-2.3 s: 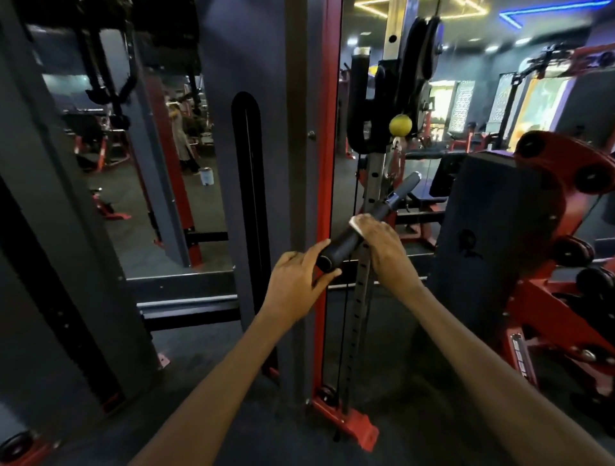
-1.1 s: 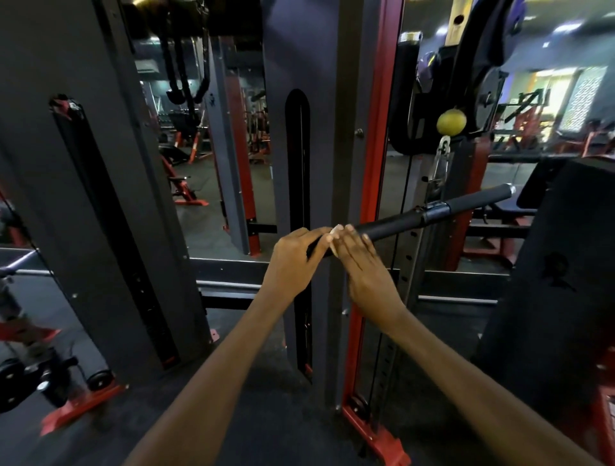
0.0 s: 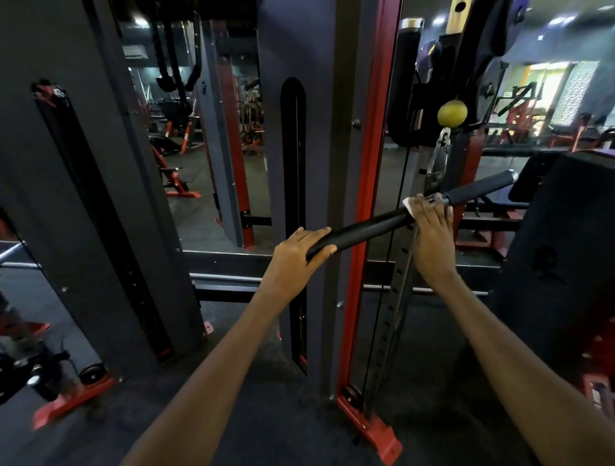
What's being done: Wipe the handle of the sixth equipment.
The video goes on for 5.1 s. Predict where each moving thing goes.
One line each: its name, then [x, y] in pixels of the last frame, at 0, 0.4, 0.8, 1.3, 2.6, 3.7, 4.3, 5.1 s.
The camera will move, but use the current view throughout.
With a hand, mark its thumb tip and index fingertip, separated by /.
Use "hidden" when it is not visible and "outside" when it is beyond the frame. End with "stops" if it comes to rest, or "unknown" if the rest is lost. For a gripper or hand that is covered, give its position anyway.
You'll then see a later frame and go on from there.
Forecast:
black straight cable bar: [415, 211] [416, 207] [412, 209] [414, 208] [410, 206] [425, 208] stops
small white wipe: [408, 205] [404, 212] [382, 209] [409, 203] [451, 198] [372, 215] [388, 240] [417, 226]
left hand: [334, 246]/[325, 228] [327, 243]/[319, 226] [325, 244]/[320, 225] [325, 240]/[319, 222] [394, 221]/[381, 203] [348, 244]/[345, 217] [341, 242]/[344, 215] [330, 239]/[331, 221]
right hand: [430, 234]/[416, 198] [417, 255]/[409, 208] [406, 223]/[388, 205] [416, 242]/[417, 198] [459, 226]/[458, 192] [403, 235]/[379, 205] [387, 239]/[391, 225] [412, 228]/[417, 229]

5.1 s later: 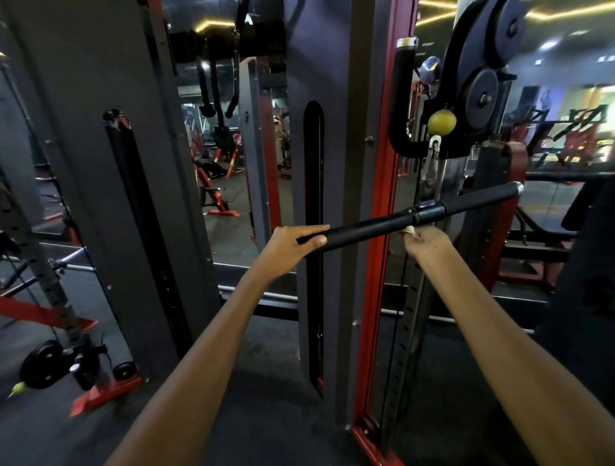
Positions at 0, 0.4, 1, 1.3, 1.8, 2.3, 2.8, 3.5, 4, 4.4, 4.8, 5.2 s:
small white wipe: [409, 231] [416, 229] [346, 248] [402, 229] [398, 214] [420, 202] [458, 193] [433, 199] [459, 193] [443, 201] [448, 193] [465, 194]
left hand: [322, 239]/[326, 223] [321, 238]/[325, 224] [319, 234]/[322, 220] [321, 235]/[323, 220] [389, 215]/[384, 192] [392, 222]/[397, 193] [391, 220]/[400, 195] [392, 222]/[401, 195] [402, 215]/[402, 190] [446, 167]/[450, 121] [410, 169]/[436, 124] [431, 164]/[441, 133]
right hand: [406, 233]/[408, 233] [418, 227]/[408, 229] [347, 250]/[341, 235] [415, 231]/[408, 230] [419, 247]/[396, 217] [442, 227]/[428, 201] [475, 213]/[465, 192] [456, 219]/[441, 196] [478, 214]/[467, 189] [462, 219]/[448, 193] [465, 210]/[454, 190] [477, 213]/[472, 191]

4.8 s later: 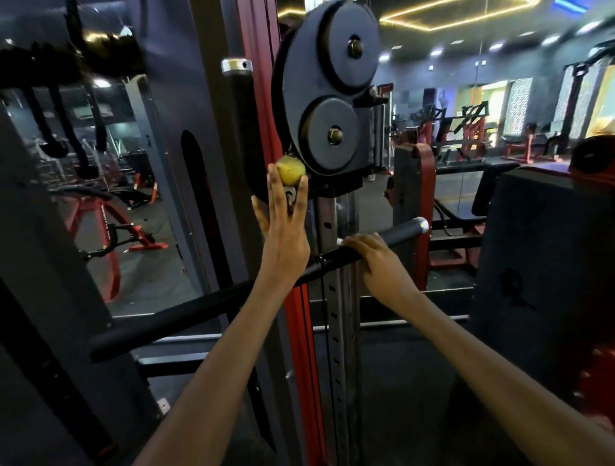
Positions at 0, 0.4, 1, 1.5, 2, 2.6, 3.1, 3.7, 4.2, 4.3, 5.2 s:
small white wipe: [340, 241] [360, 238] [353, 241] [389, 235] [401, 220] [382, 227] [389, 222] [336, 241] [335, 243] [317, 248] [401, 236]
left hand: [287, 220]/[296, 170] [309, 213]/[308, 179] [311, 213]/[299, 179] [307, 212]/[301, 179] [303, 211]/[300, 179] [303, 214]/[300, 181] [304, 215]/[303, 182] [303, 215]/[304, 181] [299, 215]/[303, 181] stops
right hand: [362, 260]/[346, 237] [376, 260]/[367, 233] [379, 270]/[360, 236] [402, 279]/[398, 237] [406, 252]/[403, 216] [390, 265]/[386, 225] [383, 252]/[389, 218] [344, 277]/[331, 248] [328, 258]/[322, 250] [324, 270]/[311, 255] [401, 220]/[395, 214]

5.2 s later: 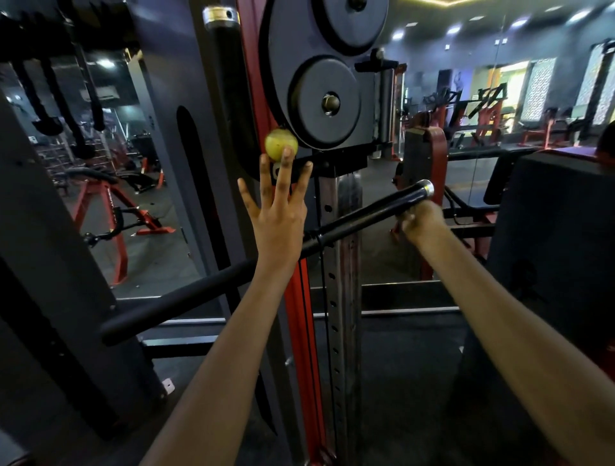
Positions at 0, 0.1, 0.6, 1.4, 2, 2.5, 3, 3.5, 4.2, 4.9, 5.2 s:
small white wipe: [407, 221] [380, 227] [344, 247] [356, 219] [309, 240] [361, 212] [397, 203] [392, 212] [381, 229] [414, 205] [406, 224]
right hand: [408, 204]/[401, 196] [388, 218]/[381, 209] [351, 247]/[344, 236] [361, 240]/[359, 224] [335, 277]/[313, 244] [374, 249]/[364, 215] [411, 231]/[405, 205] [412, 221]/[406, 220] [380, 258]/[377, 224] [417, 241]/[417, 208] [405, 205]/[400, 209]

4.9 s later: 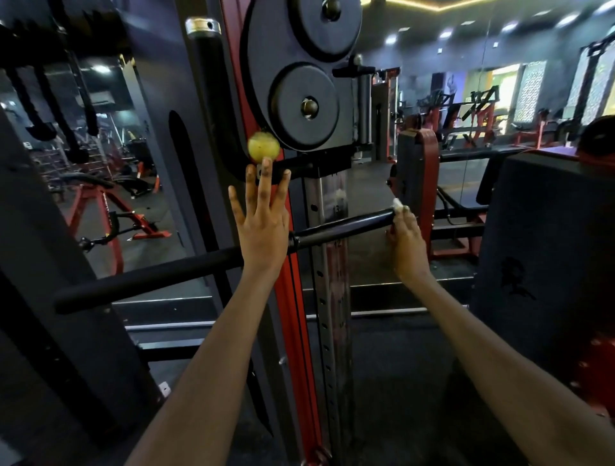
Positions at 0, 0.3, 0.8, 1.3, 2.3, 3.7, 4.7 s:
black straight cable bar: [293, 241] [292, 241] [292, 243] [295, 244] [278, 269] stops
small white wipe: [397, 204] [389, 222] [393, 216] [321, 226] [355, 414] outside [165, 276]
left hand: [276, 199]/[279, 165] [275, 201]/[278, 166] [275, 201]/[278, 165] [277, 204]/[277, 166] [276, 454]/[273, 407] outside [156, 272]/[173, 262]
right hand: [400, 239]/[400, 207] [388, 204]/[383, 208] [385, 207]/[390, 221] [341, 257]/[325, 220] [361, 419]/[363, 419] outside [160, 279]/[170, 277]

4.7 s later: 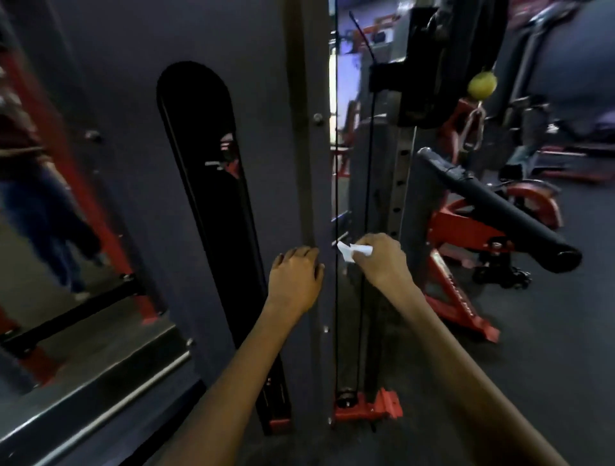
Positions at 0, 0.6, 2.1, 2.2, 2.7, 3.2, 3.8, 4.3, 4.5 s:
small white wipe: [353, 251] [393, 118] outside outside hidden hidden [433, 88] [425, 106] outside
left hand: [320, 261]/[316, 247] [381, 134]/[377, 104] [411, 57]/[405, 27] [411, 57]/[406, 27] [411, 61]/[406, 29] [411, 61]/[406, 31] [409, 62]/[405, 32] stops
right hand: [357, 253]/[355, 251] [398, 122]/[399, 127] [475, 16]/outside [466, 58]/[460, 6] [482, 29]/[479, 8] [470, 62]/[448, 58] [447, 109]/[434, 94] [425, 134]/[428, 109] [476, 48]/[481, 6]

